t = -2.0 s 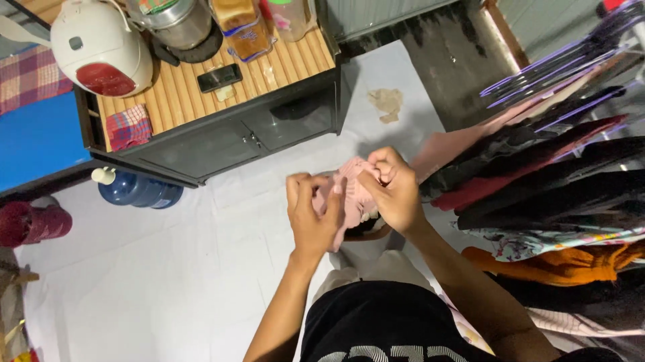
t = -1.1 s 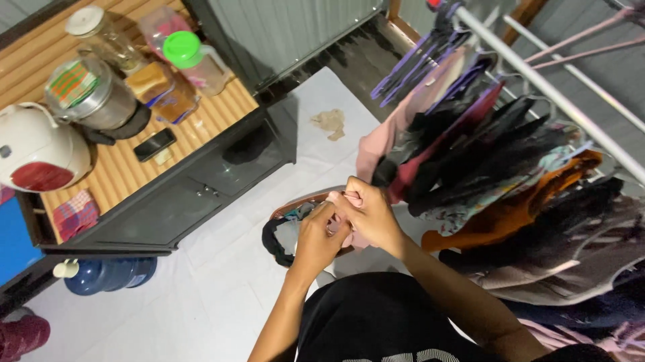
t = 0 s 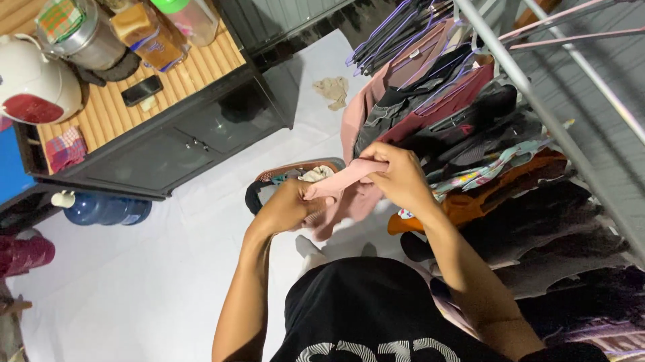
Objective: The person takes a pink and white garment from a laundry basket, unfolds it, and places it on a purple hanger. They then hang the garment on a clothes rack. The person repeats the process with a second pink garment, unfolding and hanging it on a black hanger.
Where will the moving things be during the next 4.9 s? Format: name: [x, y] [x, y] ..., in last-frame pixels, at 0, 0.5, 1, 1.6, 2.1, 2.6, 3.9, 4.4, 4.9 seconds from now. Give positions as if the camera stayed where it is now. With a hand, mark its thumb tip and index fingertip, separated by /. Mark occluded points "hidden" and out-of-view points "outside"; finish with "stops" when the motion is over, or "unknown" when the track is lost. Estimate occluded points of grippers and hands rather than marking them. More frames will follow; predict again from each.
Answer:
pink ribbed garment: [345, 195] [341, 193] [323, 213] [308, 204] [316, 200] [314, 204] [313, 198] [311, 193] [318, 193]
left hand: [324, 212]/[327, 205] [330, 198]/[318, 175] [306, 197]/[315, 188] [307, 199]/[310, 191] [304, 200]/[307, 186] [293, 195]/[306, 182] [295, 195]/[293, 189] [293, 194]/[289, 189] [293, 191]/[295, 185]
right hand: [364, 173]/[357, 160] [371, 168]/[362, 160] [350, 201]/[336, 176] [334, 188]/[328, 168] [333, 193]/[320, 168] [330, 198]/[326, 179] [324, 194]/[316, 168] [319, 198]/[314, 174] [334, 189]/[327, 171]

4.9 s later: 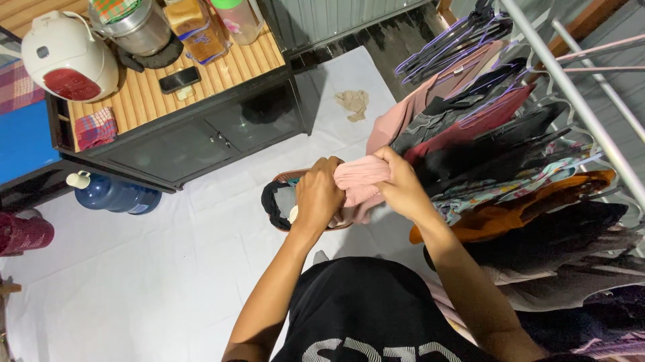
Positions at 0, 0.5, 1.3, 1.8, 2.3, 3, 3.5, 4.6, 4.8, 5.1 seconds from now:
pink ribbed garment: [360, 184] [361, 184] [358, 179] [355, 185] [359, 187] [334, 175] [311, 163] [334, 178] [356, 180] [372, 178]
left hand: [337, 179]/[338, 174] [341, 184]/[339, 177] [345, 171]/[345, 160] [340, 168]/[339, 156] [360, 195]/[359, 180] [317, 148]/[318, 132] [234, 125]/[236, 141] [314, 152]/[316, 148] [316, 164]/[320, 169] [339, 164]/[338, 173]
right hand: [375, 181]/[369, 164] [375, 182]/[376, 162] [372, 182]/[372, 159] [360, 187]/[357, 164] [380, 172]/[360, 146] [382, 160]/[388, 164] [627, 122]/[618, 124] [372, 152]/[374, 153] [389, 143]/[386, 139] [404, 141]/[407, 109]

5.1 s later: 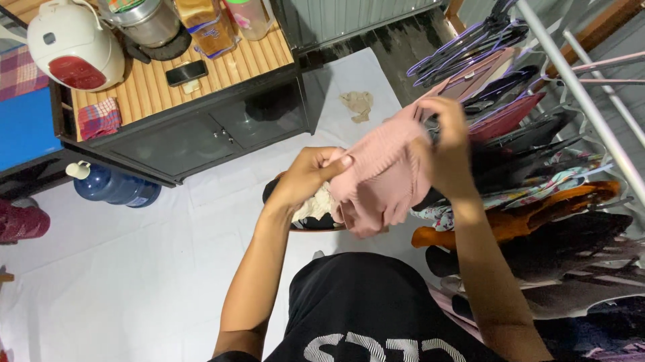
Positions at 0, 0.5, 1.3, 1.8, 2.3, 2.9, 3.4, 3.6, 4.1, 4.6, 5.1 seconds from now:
pink ribbed garment: [381, 173] [361, 186] [390, 169] [355, 173] [353, 184] [360, 188] [360, 186] [356, 189] [358, 190] [357, 185] [361, 184]
left hand: [347, 159]/[346, 167] [357, 177]/[355, 165] [328, 167]/[324, 164] [338, 145]/[339, 158] [318, 139]/[321, 156] [342, 182]/[347, 182] [350, 185]/[354, 184] [348, 175]/[355, 172] [337, 181]/[343, 175] [335, 178]/[337, 167] [350, 179]/[354, 163]
right hand: [414, 137]/[419, 105] [374, 166]/[385, 166] [427, 139]/[427, 138] [370, 193]/[377, 148] [382, 165]/[376, 165] [383, 169]/[375, 164] [369, 182]/[378, 163] [374, 184]/[379, 175] [364, 188]/[371, 167] [377, 178]/[374, 159] [372, 171]/[372, 169]

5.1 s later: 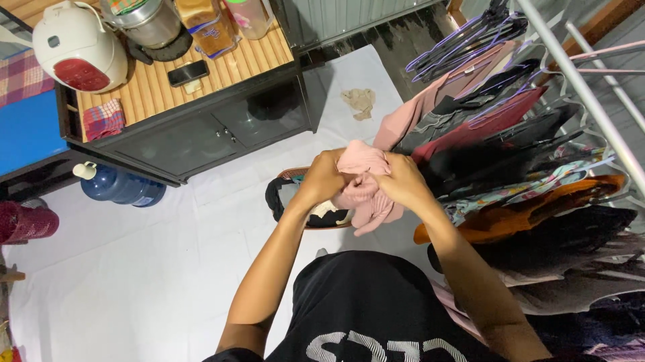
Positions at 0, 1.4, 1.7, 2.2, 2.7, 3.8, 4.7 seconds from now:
left hand: [354, 179]/[358, 163] [341, 173]/[343, 156] [350, 178]/[347, 170] [344, 176]/[345, 167] [351, 171]/[351, 158] [348, 164]/[343, 160] [358, 160]/[365, 159]
right hand: [375, 170]/[375, 169] [366, 179]/[368, 156] [374, 178]/[375, 154] [373, 173]/[376, 155] [382, 168]/[381, 155] [375, 169]/[377, 146] [376, 163]/[365, 146]

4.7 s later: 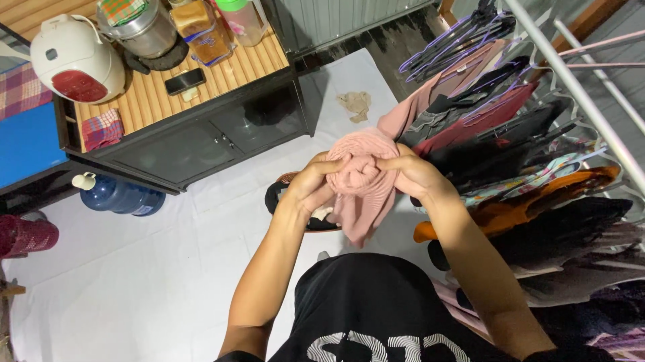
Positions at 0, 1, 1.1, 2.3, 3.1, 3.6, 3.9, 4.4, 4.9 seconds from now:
pink ribbed garment: [361, 181] [383, 160] [382, 157] [391, 114] [361, 169] [358, 158] [368, 149] [374, 145] [355, 164]
left hand: [353, 158]/[360, 157] [354, 152]/[350, 151] [322, 138]/[325, 139] [392, 180]/[376, 151] [341, 141]/[320, 113] [324, 129]/[320, 126] [313, 140]/[305, 128] [266, 139]/[276, 122] [285, 148]/[296, 150]
right hand: [370, 161]/[359, 144] [382, 146]/[381, 121] [389, 139]/[388, 114] [399, 155]/[392, 154] [395, 128]/[403, 150] [401, 110]/[396, 96] [430, 114]/[406, 90] [470, 115]/[470, 82] [443, 132]/[434, 104]

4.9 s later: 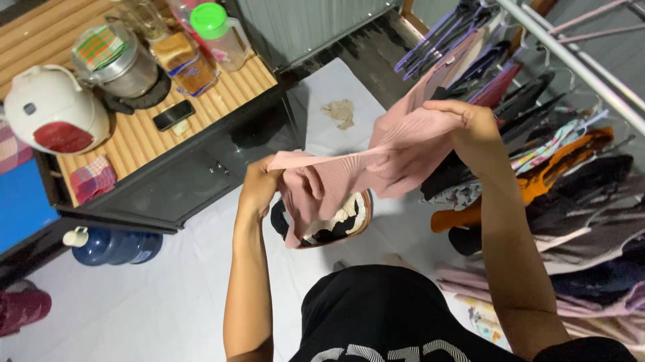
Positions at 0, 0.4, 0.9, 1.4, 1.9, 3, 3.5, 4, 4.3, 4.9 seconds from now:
pink ribbed garment: [358, 168] [357, 198] [365, 177] [377, 140] [387, 126] [337, 180] [330, 224] [307, 226] [321, 193] [344, 165]
black plastic hanger: hidden hidden hidden [417, 89] [419, 84] [382, 109] [326, 152] [252, 151] [275, 176] [319, 167]
left hand: [284, 163]/[295, 164] [304, 173]/[314, 156] [311, 141]/[319, 134] [344, 123]/[352, 115] [356, 112]/[365, 107] [324, 147]/[315, 129] [319, 165]/[313, 162] [224, 164]/[230, 164] [241, 171]/[246, 171] [307, 168]/[305, 168]
right hand: [440, 124]/[426, 99] [417, 171]/[401, 136] [418, 113]/[414, 104] [406, 87]/[416, 82] [409, 85]/[411, 85] [350, 146]/[355, 139] [316, 200]/[327, 199] [346, 211]/[328, 195] [362, 139]/[366, 130] [352, 116]/[355, 110]

